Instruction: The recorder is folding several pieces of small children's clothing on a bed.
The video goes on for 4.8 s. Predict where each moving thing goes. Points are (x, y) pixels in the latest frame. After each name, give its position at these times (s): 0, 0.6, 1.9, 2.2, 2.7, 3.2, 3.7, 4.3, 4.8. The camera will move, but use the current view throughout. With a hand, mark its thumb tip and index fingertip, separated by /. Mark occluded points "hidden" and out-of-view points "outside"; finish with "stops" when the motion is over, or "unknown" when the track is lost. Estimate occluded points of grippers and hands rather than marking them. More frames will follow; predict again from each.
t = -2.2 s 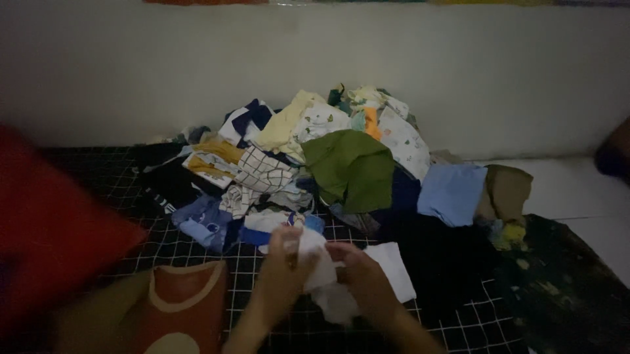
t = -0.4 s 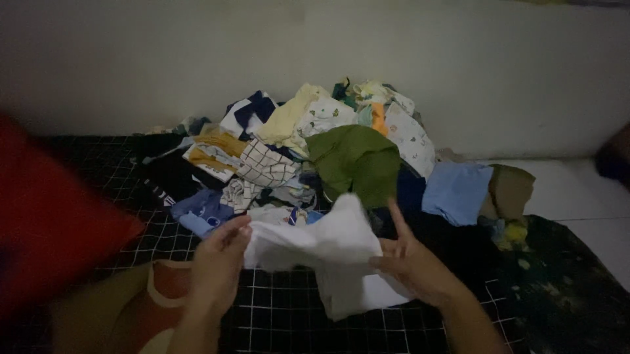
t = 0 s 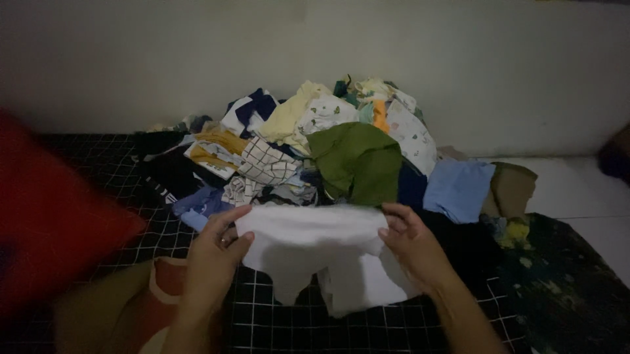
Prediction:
small plain white garment: (310, 241) (305, 246) (331, 252) (338, 267) (343, 271) (365, 258) (368, 273) (361, 272) (361, 274)
left hand: (253, 235)/(248, 210) (241, 227)/(232, 212) (261, 234)/(257, 238) (327, 248)/(316, 248) (338, 269)/(328, 239) (329, 255)/(323, 245) (342, 280)/(325, 250) (349, 306)/(351, 285) (352, 286)/(340, 269)
right hand: (380, 229)/(382, 208) (395, 221)/(393, 212) (411, 212)/(412, 208) (357, 246)/(365, 229) (351, 271)/(352, 238) (403, 222)/(404, 231) (405, 265)/(416, 248) (375, 288)/(370, 250) (370, 266)/(405, 240)

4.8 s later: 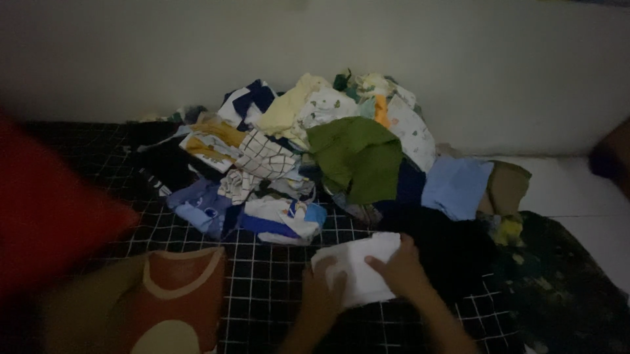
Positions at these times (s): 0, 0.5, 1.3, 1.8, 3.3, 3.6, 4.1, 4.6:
small plain white garment: (357, 267) (359, 271) (182, 247) outside outside stops
stack of folded white clothes: hidden hidden (110, 353) outside hidden hidden hidden hidden
white shirt with blue trim: (285, 214) (285, 214) (285, 214) (285, 214) (285, 214) (260, 227) (301, 243) (329, 264)
royal blue shorts: (266, 226) (266, 226) (266, 226) (266, 226) (266, 226) (260, 243) (284, 247) (300, 273)
left hand: (348, 279)/(336, 262) (337, 265)/(342, 275) (130, 272)/(136, 258) outside (76, 269)/(57, 264) (267, 244)/(257, 228) (279, 239)/(273, 224) (288, 266)/(280, 268)
right hand: (366, 260)/(401, 233) (369, 261)/(405, 252) (217, 221)/(242, 206) (1, 277)/(59, 241) (193, 242)/(199, 242) (301, 230)/(292, 218) (316, 225)/(320, 230) (324, 271)/(333, 256)

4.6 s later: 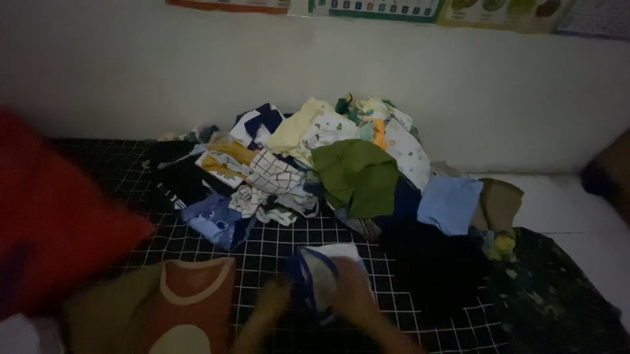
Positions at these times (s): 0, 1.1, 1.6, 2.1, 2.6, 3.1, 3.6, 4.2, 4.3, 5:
white shirt with blue trim: (333, 273) (354, 280) (336, 276) (344, 265) (354, 240) (333, 277) (319, 279) (327, 258) (329, 257) (329, 227)
royal blue shorts: (305, 280) (298, 272) (300, 246) stops
left hand: (292, 277)/(284, 279) (281, 266)/(268, 249) (301, 287)/(304, 276) (303, 277)/(302, 269) (296, 227)/(302, 216) (289, 322)/(291, 302) (278, 323)/(273, 315) (245, 261)/(236, 243) (240, 239)/(236, 227) (237, 220)/(231, 206)
right hand: (327, 281)/(336, 267) (381, 283)/(386, 274) (363, 280)/(365, 268) (388, 293)/(385, 283) (417, 221)/(416, 219) (387, 274)/(390, 280) (376, 308)/(385, 308) (415, 239)/(409, 231) (427, 221)/(414, 223) (420, 219)/(429, 209)

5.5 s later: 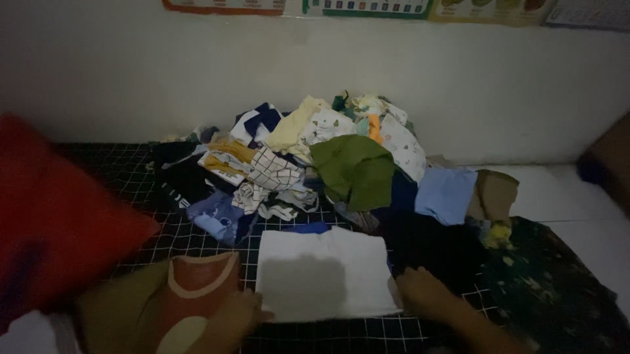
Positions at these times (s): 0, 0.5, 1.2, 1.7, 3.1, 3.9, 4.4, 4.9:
white shirt with blue trim: (325, 274) (328, 287) (328, 285) (318, 284) (328, 307) (327, 308) (319, 302) (324, 301)
left hand: (266, 319)/(268, 308) (267, 262)/(266, 241) (281, 255)/(274, 236) (271, 251)/(265, 245) (270, 312)/(272, 301) (272, 284)/(265, 281) (271, 293)/(268, 265) (333, 304)/(324, 278)
right hand: (402, 305)/(405, 294) (376, 242)/(378, 241) (364, 272)/(359, 258) (372, 310)/(358, 301) (385, 308)/(385, 296) (373, 287)/(378, 281) (370, 278)/(377, 260) (371, 321)/(364, 283)

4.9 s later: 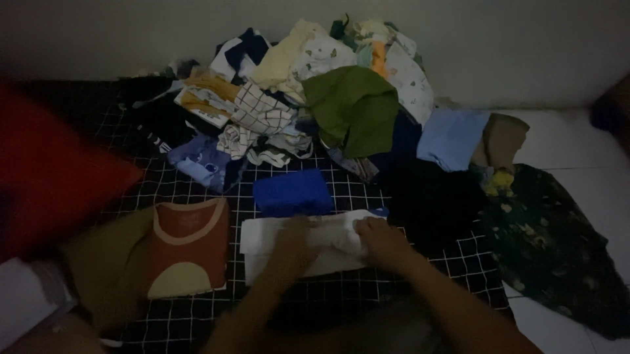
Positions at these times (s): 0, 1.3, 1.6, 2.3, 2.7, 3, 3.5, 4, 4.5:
white shirt with blue trim: (315, 246) (324, 248) (319, 247) (321, 248) (355, 240) (365, 236) (363, 239) (354, 227) (332, 221)
left hand: (325, 249)/(316, 224) (329, 238)/(328, 228) (269, 238)/(247, 232) (277, 238)/(267, 224) (355, 234)/(353, 227) (346, 252)/(343, 242) (345, 245)/(334, 246) (358, 256)/(356, 249) (300, 231)/(320, 233)
right hand: (362, 264)/(356, 228) (373, 231)/(379, 209) (364, 225)/(396, 211) (324, 250)/(324, 233) (365, 218)/(357, 225) (380, 227)/(385, 236) (371, 218)/(368, 240) (365, 213)/(351, 218) (355, 212)/(342, 206)

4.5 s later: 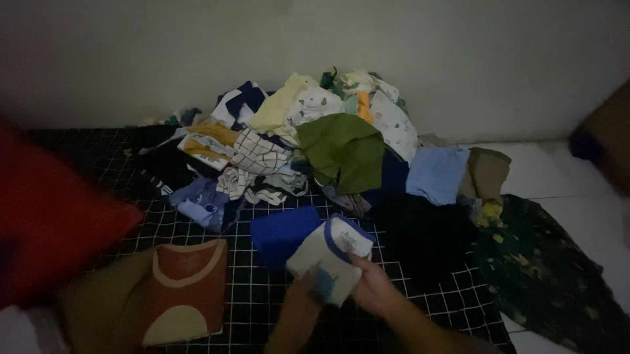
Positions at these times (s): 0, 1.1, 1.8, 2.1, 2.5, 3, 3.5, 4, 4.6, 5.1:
white shirt with blue trim: (331, 260) (331, 279) (224, 262) (178, 295) stops
royal blue shorts: (283, 234) (283, 234) (283, 234) (283, 234) (285, 238) (308, 275) (326, 283) (327, 287) (283, 277) outside
left hand: (300, 270)/(320, 272) (307, 285)/(296, 287) (197, 283)/(199, 269) (159, 326)/(160, 314) (184, 294)/(173, 274) (280, 261)/(277, 283) (316, 312)/(306, 300) (340, 312)/(318, 270) (255, 275)/(278, 272) outside
right hand: (354, 250)/(341, 244) (366, 253)/(369, 251) (263, 240)/(262, 208) (206, 274)/(212, 244) (285, 278)/(274, 238) (323, 253)/(315, 256) (348, 265)/(360, 242) (348, 279)/(353, 257) (326, 255)/(305, 269) (133, 319)/(139, 295)

